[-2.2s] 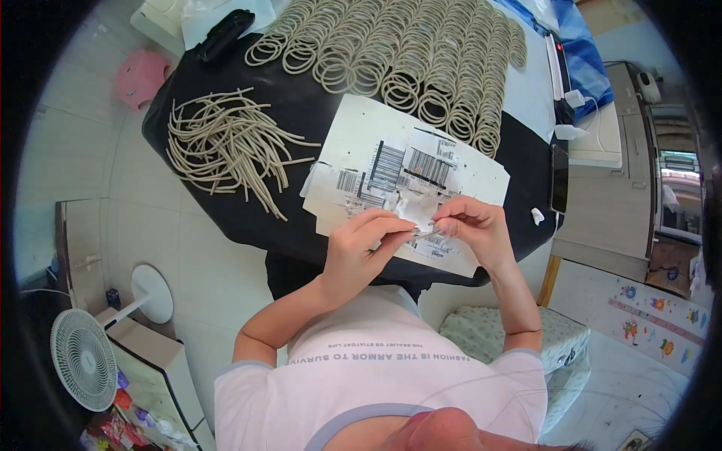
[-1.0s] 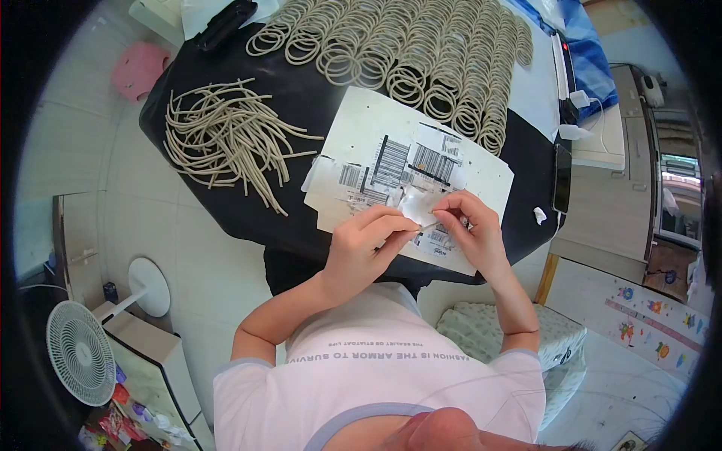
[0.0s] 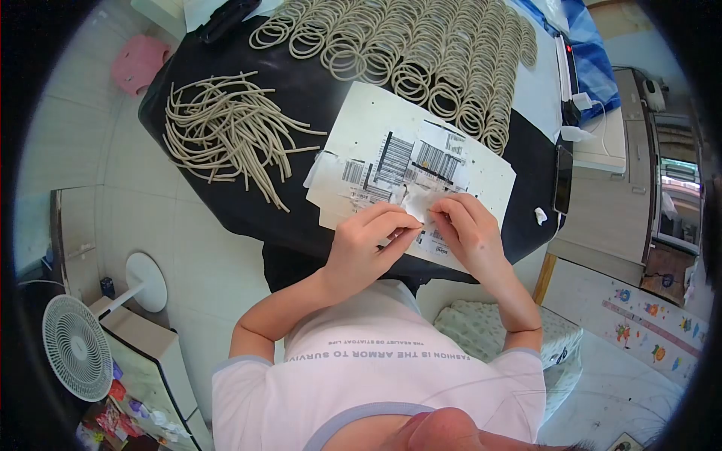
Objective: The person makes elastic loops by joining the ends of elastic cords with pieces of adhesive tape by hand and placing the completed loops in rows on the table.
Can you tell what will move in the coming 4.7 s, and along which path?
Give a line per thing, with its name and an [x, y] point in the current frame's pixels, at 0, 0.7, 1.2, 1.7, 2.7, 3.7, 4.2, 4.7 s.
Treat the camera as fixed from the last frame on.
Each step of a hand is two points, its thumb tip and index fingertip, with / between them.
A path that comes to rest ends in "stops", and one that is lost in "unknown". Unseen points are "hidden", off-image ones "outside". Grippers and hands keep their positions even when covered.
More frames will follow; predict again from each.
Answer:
beige elastic cord: [428, 227] [424, 239] [424, 241] [425, 241] [419, 243] [431, 255] [521, 126] [528, 64]
left hand: [413, 231]/[413, 223] [411, 236]/[412, 228] [410, 235]/[413, 228] [411, 237]/[413, 229] [411, 237]/[413, 231] [423, 242]/[427, 239] [308, 138]/[314, 119] [321, 148]/[309, 124]
right hand: [440, 219]/[441, 210] [440, 231]/[434, 223] [439, 232]/[433, 228] [439, 233]/[433, 228] [437, 240]/[427, 229] [432, 240]/[424, 229] [539, 122]/[532, 122] [538, 66]/[539, 69]

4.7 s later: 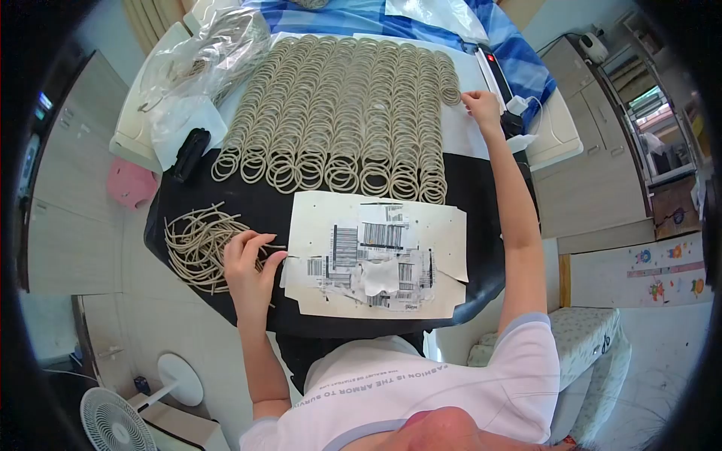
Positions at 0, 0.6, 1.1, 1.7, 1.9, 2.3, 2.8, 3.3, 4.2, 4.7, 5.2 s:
beige elastic cord: hidden [260, 259] [361, 300] [387, 302] [383, 297] [381, 294] [380, 295] [376, 301] [376, 311] stops
left hand: [283, 255]/[268, 239] [272, 259]/[264, 258] [336, 306]/[330, 298] [372, 304]/[372, 295] stops
right hand: [461, 95]/[464, 97] [428, 161]/[425, 158] [384, 299]/[374, 283] [405, 286]/[400, 276] [400, 286]/[399, 279] [397, 283]/[396, 276] [393, 284]/[390, 277] [393, 294]/[390, 289] [393, 299]/[387, 296] stops

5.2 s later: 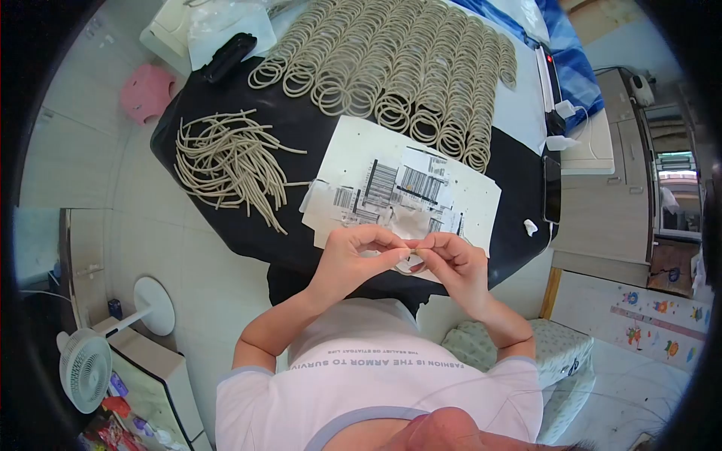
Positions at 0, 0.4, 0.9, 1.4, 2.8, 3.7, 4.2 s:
beige elastic cord: [408, 263] [411, 258] [441, 198] [510, 85] stops
beige elastic cord: [290, 185] [290, 185] [290, 185] [290, 190] [416, 238] stops
left hand: [401, 253]/[403, 247] [399, 251]/[398, 247] [367, 217]/[373, 200] [293, 196]/[289, 186] [395, 248]/[396, 238] [400, 251]/[403, 240] [400, 254]/[403, 245]
right hand: [425, 254]/[417, 244] [430, 236]/[425, 227] [452, 192]/[451, 192] [522, 85]/[522, 86] [449, 237]/[442, 224] [430, 238]/[430, 230] [425, 237]/[427, 228]

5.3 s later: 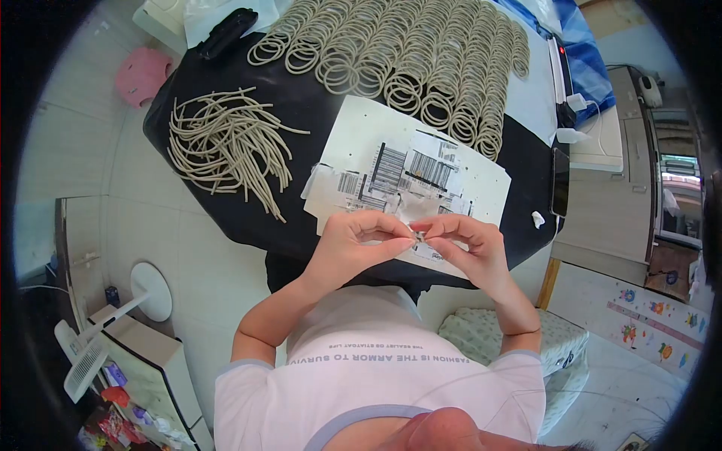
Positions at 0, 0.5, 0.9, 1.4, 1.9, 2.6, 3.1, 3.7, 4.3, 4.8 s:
beige elastic cord: [420, 239] [419, 245] [418, 245] [418, 246] [417, 245] [429, 257] [525, 78] stops
beige elastic cord: [284, 127] [284, 127] [284, 127] [284, 127] [284, 127] [284, 127] [284, 127] [284, 143] [399, 262] [433, 236]
left hand: [402, 242]/[407, 233] [403, 242]/[407, 235] [402, 242]/[405, 236] [403, 239]/[407, 232] [401, 243]/[405, 235] [412, 234]/[417, 214] [286, 141]/[284, 126] [288, 143]/[284, 137] [392, 257]/[388, 239] [408, 242]/[411, 231]
right hand: [431, 244]/[428, 235] [430, 245]/[426, 236] [430, 246]/[427, 237] [429, 244]/[425, 237] [430, 247]/[429, 233] [432, 239]/[427, 234] [539, 81]/[536, 82] [531, 82]/[528, 83] [403, 276]/[388, 222] [464, 236]/[455, 217]

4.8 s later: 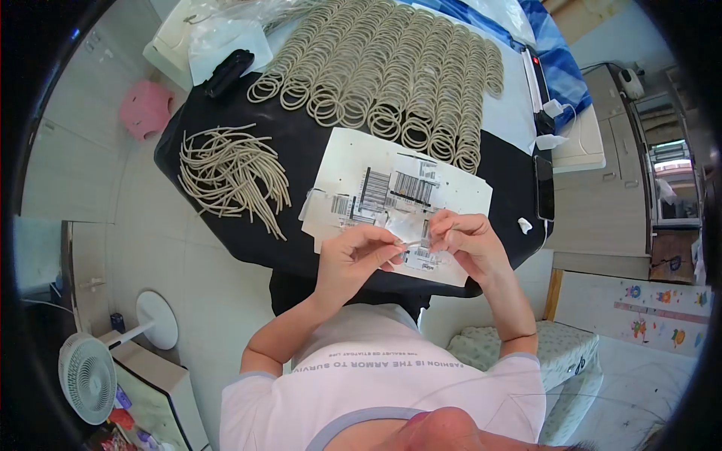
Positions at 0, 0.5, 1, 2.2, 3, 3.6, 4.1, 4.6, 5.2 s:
beige elastic cord: [415, 242] [411, 242] [410, 241] [405, 251] [406, 252] [405, 252] [403, 253] [402, 255] [398, 270]
right hand: [443, 240]/[434, 225] [426, 233]/[424, 222] [420, 236]/[422, 229] [416, 245]/[411, 241] [417, 246]/[411, 240] [417, 245]/[411, 239] [417, 246]/[410, 237] [416, 246]/[410, 239] [401, 254]/[397, 246]

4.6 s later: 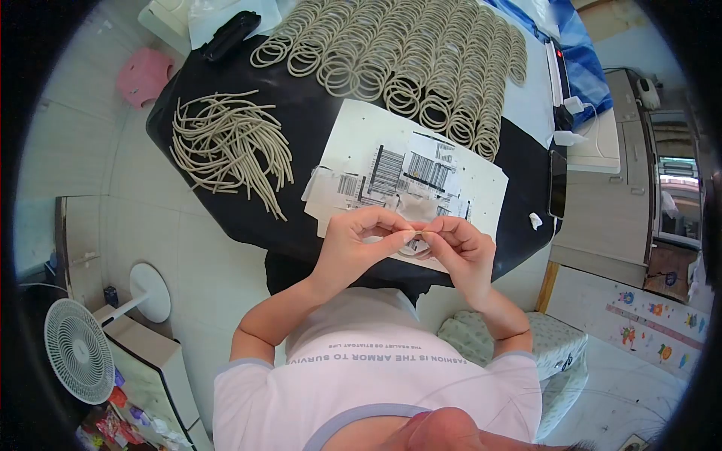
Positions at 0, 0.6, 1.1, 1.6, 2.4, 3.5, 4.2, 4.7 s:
beige elastic cord: [414, 245] [411, 264] [514, 112] [516, 81] stops
beige elastic cord: hidden hidden hidden [241, 148] [237, 160] [429, 248] [424, 233] [422, 230]
left hand: [405, 238]/[407, 229] [410, 243]/[411, 241] [236, 170]/[231, 149] [243, 150]/[240, 145] [197, 149]/[196, 142] [406, 239]/[407, 231] stops
right hand: [430, 237]/[423, 228] [414, 246]/[410, 237] [529, 118]/[524, 119] [527, 82]/[526, 84] [528, 84]/[525, 84] [448, 232]/[447, 221] [438, 225]/[439, 218] [432, 224]/[434, 216]

